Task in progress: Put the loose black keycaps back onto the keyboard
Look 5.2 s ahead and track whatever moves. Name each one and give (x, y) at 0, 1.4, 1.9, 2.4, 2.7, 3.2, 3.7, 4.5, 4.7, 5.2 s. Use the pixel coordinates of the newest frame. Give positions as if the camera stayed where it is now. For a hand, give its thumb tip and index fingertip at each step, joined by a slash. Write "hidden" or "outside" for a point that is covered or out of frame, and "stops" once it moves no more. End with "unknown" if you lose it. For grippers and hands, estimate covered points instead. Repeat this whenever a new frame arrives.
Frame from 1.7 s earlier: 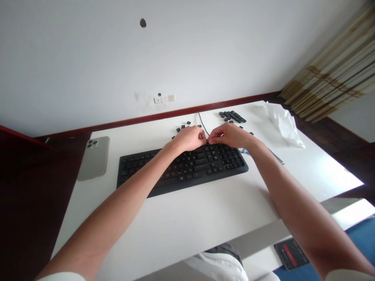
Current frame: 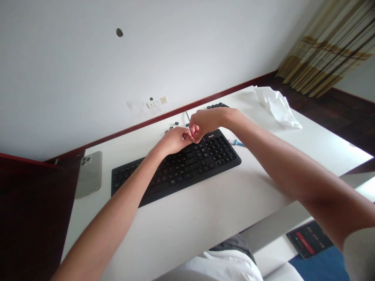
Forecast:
left hand: (194, 141)/(193, 143) (194, 142)/(191, 144) (195, 143)/(192, 145) (195, 143)/(192, 145) (194, 143)/(192, 145) (195, 144)/(193, 146) (195, 144)/(192, 145) (193, 143)/(190, 144) (191, 143)/(192, 145) (180, 133)/(181, 135)
right hand: (196, 146)/(195, 139) (203, 140)/(201, 133) (196, 141)/(193, 134) (198, 142)/(197, 135) (195, 141)/(196, 134) (193, 142)/(195, 135) (194, 144)/(197, 137) (193, 143)/(197, 138) (194, 142)/(200, 141) (196, 139)/(199, 136)

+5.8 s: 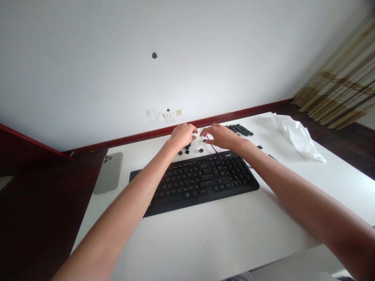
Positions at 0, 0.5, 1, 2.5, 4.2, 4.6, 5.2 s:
small black keycap: (194, 135) (196, 136) (200, 161) (200, 161) (200, 160) (200, 160) hidden
small black keycap: (204, 140) (206, 139) (205, 147) (207, 146) (204, 159) (203, 160) (201, 162)
left hand: (195, 137)/(197, 134) (198, 141)/(199, 139) (202, 162)/(201, 161) (200, 162)/(202, 162) (200, 161)/(201, 162) stops
right hand: (207, 141)/(200, 137) (208, 138)/(199, 137) (210, 149)/(202, 150) (215, 149)/(205, 149) (213, 159)/(203, 162) unknown

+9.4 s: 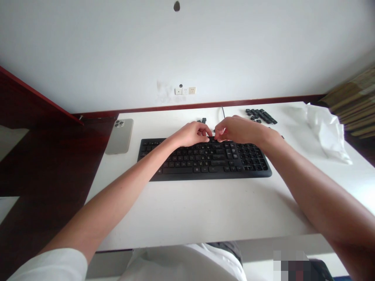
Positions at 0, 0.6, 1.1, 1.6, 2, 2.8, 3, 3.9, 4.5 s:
left hand: (210, 140)/(211, 138) (210, 140)/(212, 138) (213, 139)/(214, 138) (223, 150)/(224, 140) (225, 170)/(224, 141) (222, 172)/(223, 142) (216, 155)/(218, 138) (192, 127)/(191, 129) (196, 128)/(199, 127)
right hand: (223, 138)/(219, 141) (219, 141)/(219, 139) (220, 141)/(219, 138) (248, 132)/(253, 137) (250, 130)/(254, 136) (264, 128)/(266, 133) stops

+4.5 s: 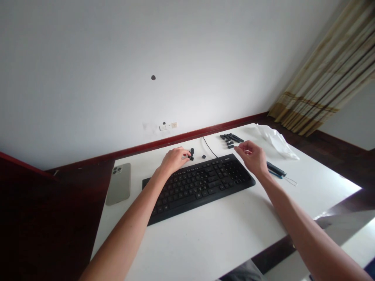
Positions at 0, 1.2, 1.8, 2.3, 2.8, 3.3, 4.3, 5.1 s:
wide black keycap: (230, 147) (230, 147) (233, 152) (232, 150) (237, 180) (235, 183) (236, 179) (236, 184)
left hand: (189, 159)/(191, 157) (206, 211)/(203, 172) (195, 215)/(200, 177) (189, 187)/(188, 166) (180, 175)/(179, 168) (181, 175)/(179, 168) (219, 196)/(220, 187) (229, 192)/(233, 187)
right hand: (235, 147)/(239, 151) (234, 150)/(232, 150) (234, 153)/(232, 151) (232, 154)/(232, 150) (238, 184)/(235, 180) (239, 186)/(234, 187) (238, 183)/(233, 174) (239, 185)/(234, 184)

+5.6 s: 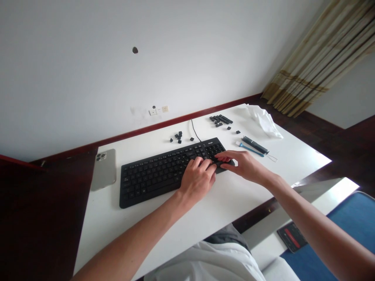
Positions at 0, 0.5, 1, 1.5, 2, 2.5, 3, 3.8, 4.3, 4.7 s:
left hand: (214, 174)/(217, 168) (217, 167)/(219, 160) (214, 163)/(210, 161) (214, 173)/(215, 163) (214, 174)/(217, 164) (214, 175)/(219, 165) stops
right hand: (222, 164)/(215, 158) (220, 167)/(216, 158) (216, 168)/(214, 162) (223, 163)/(222, 161) (224, 163)/(221, 165) (224, 164)/(219, 167) (226, 168)/(218, 167) (236, 160)/(231, 160) (234, 163)/(229, 163) (241, 156)/(236, 153)

